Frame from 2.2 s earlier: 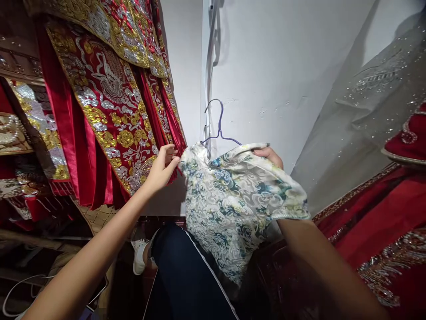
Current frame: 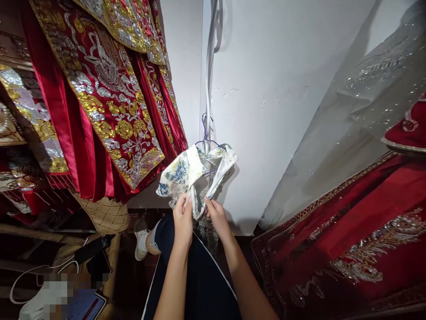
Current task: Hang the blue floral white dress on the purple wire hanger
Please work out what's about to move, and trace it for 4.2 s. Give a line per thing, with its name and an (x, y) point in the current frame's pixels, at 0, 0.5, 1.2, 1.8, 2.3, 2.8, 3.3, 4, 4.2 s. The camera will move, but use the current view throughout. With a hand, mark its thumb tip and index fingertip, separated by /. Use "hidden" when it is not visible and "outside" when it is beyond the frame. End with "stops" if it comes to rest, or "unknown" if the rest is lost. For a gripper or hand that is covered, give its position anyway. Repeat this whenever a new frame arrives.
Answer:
blue floral white dress: (196, 182) (206, 188) (205, 191) (210, 195) (213, 190) (223, 191) (214, 233) (209, 212) (208, 207)
left hand: (193, 199)/(195, 196) (209, 226)/(207, 220) (214, 227)/(213, 232) (207, 158)/(208, 159) (171, 188)/(173, 194) (187, 208)/(184, 210) (211, 198)/(215, 201) (180, 210)/(176, 214) (176, 199)/(173, 201)
right hand: (205, 201)/(205, 213) (207, 217)/(208, 230) (211, 152)/(209, 160) (210, 171)/(211, 178) (217, 209)/(216, 217) (222, 212)/(224, 224) (211, 213)/(204, 211) (219, 170)/(219, 175) (225, 170)/(230, 175)

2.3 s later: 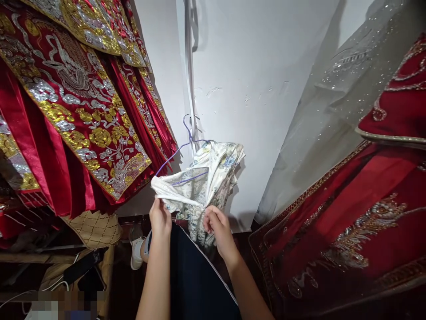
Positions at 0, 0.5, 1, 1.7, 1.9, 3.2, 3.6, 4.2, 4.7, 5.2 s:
blue floral white dress: (203, 191) (212, 191) (204, 237) (201, 214) (199, 209) (206, 199) (212, 199) (211, 199) (214, 196) (186, 266)
purple wire hanger: (190, 156) (190, 156) (190, 156) (190, 156) (190, 156) (193, 149) (195, 150) (192, 150) (187, 134) (163, 184)
left hand: (160, 194)/(163, 199) (178, 212)/(175, 214) (199, 201)/(203, 204) (171, 215)/(168, 219) (166, 204)/(163, 206) (162, 161)/(165, 159) (165, 160)/(170, 156) (166, 162)/(165, 170) (173, 147)/(171, 150) (187, 164)/(205, 168)
right hand: (207, 211)/(207, 219) (213, 213)/(215, 225) (200, 216)/(193, 214) (208, 170)/(209, 175) (213, 169)/(219, 174) (236, 158)/(235, 154) unknown

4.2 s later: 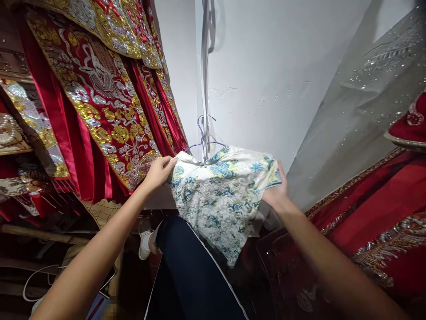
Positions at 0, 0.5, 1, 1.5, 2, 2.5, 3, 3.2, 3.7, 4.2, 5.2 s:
blue floral white dress: (220, 197) (222, 195) (192, 257) (212, 197) (207, 194) (197, 196) (198, 198) (199, 198) (197, 197) (196, 197) (202, 189)
purple wire hanger: (204, 148) (199, 132) (174, 178) (241, 148) (203, 149) (205, 146) stops
left hand: (177, 160)/(176, 167) (185, 145)/(183, 148) (199, 161)/(215, 167) (171, 180)/(177, 178) (186, 199)/(184, 194) (194, 224)/(191, 213) (196, 229)/(190, 219) (198, 231)/(192, 219) (197, 233)/(194, 221) (195, 232)/(192, 222) (208, 215)/(209, 218)
right hand: (264, 160)/(244, 158) (255, 115)/(235, 107) (208, 197)/(212, 163) (249, 169)/(260, 146) (227, 170)/(227, 148) (209, 220)/(206, 227) (212, 212)/(211, 222) (215, 208)/(215, 221) (214, 205)/(215, 218) (211, 209)/(214, 223) (213, 150)/(208, 156)

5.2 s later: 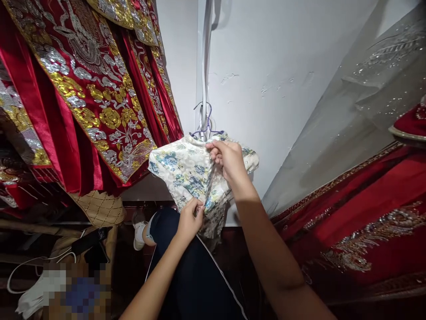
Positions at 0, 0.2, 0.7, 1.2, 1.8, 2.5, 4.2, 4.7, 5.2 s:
blue floral white dress: (200, 182) (206, 184) (204, 185) (197, 180) (221, 200) (208, 204) (219, 189) (218, 190) (229, 184)
purple wire hanger: (207, 133) (207, 133) (207, 133) (207, 133) (207, 133) (207, 133) (214, 132) (210, 133) (237, 110)
left hand: (204, 208)/(205, 211) (202, 177)/(198, 160) (203, 159)/(204, 159) (158, 140)/(157, 143) (186, 184)/(185, 188) (196, 203)/(191, 207) (174, 138)/(175, 137) (171, 146)/(170, 148) (175, 132)/(177, 128)
right hand: (213, 142)/(207, 148) (209, 155)/(203, 160) (210, 159)/(207, 166) (207, 174)/(206, 181) (223, 197)/(226, 212) (216, 167)/(210, 154) (255, 151)/(247, 158) unknown

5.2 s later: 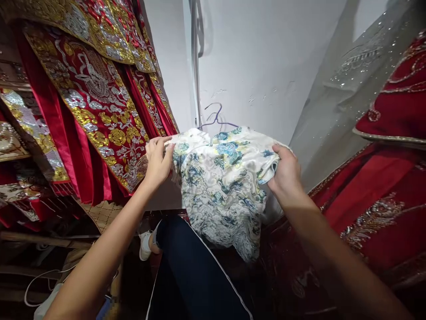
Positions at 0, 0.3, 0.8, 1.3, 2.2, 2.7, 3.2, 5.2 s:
blue floral white dress: (223, 187) (192, 231) (173, 229) (204, 183) (196, 189) (205, 184) (197, 188) (219, 211)
purple wire hanger: (217, 126) (184, 167) (158, 189) (193, 139) (184, 158) stops
left hand: (173, 145)/(175, 141) (193, 163)/(196, 161) (154, 188)/(156, 189) (168, 170)/(164, 161) (184, 198)/(190, 199) (209, 220)/(210, 219) (208, 224)/(207, 231) (213, 198)/(216, 201)
right hand: (272, 148)/(273, 146) (208, 260)/(189, 222) (216, 173)/(210, 172) (246, 136)/(239, 139) (199, 208)/(201, 210) (210, 218)/(207, 216) (208, 170)/(216, 166) unknown

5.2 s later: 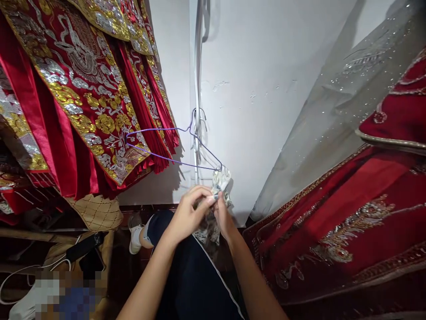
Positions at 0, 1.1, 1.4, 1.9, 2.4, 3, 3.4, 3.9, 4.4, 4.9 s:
blue floral white dress: (214, 209) (192, 194) (192, 193) (209, 189) (204, 191) (198, 238) (178, 218) (200, 194) (186, 181) (194, 181)
purple wire hanger: (180, 147) (201, 148) (204, 148) (193, 137) (192, 141) (160, 169) (192, 163) (196, 149) (196, 145) (196, 145)
left hand: (209, 195)/(212, 198) (153, 177)/(155, 178) (162, 155)/(170, 146) (157, 145)/(158, 144) (167, 145)/(168, 147) (174, 145)/(178, 155) (189, 153)/(190, 148) (176, 189)/(176, 184) (173, 203)/(170, 200) (187, 218)/(179, 211)

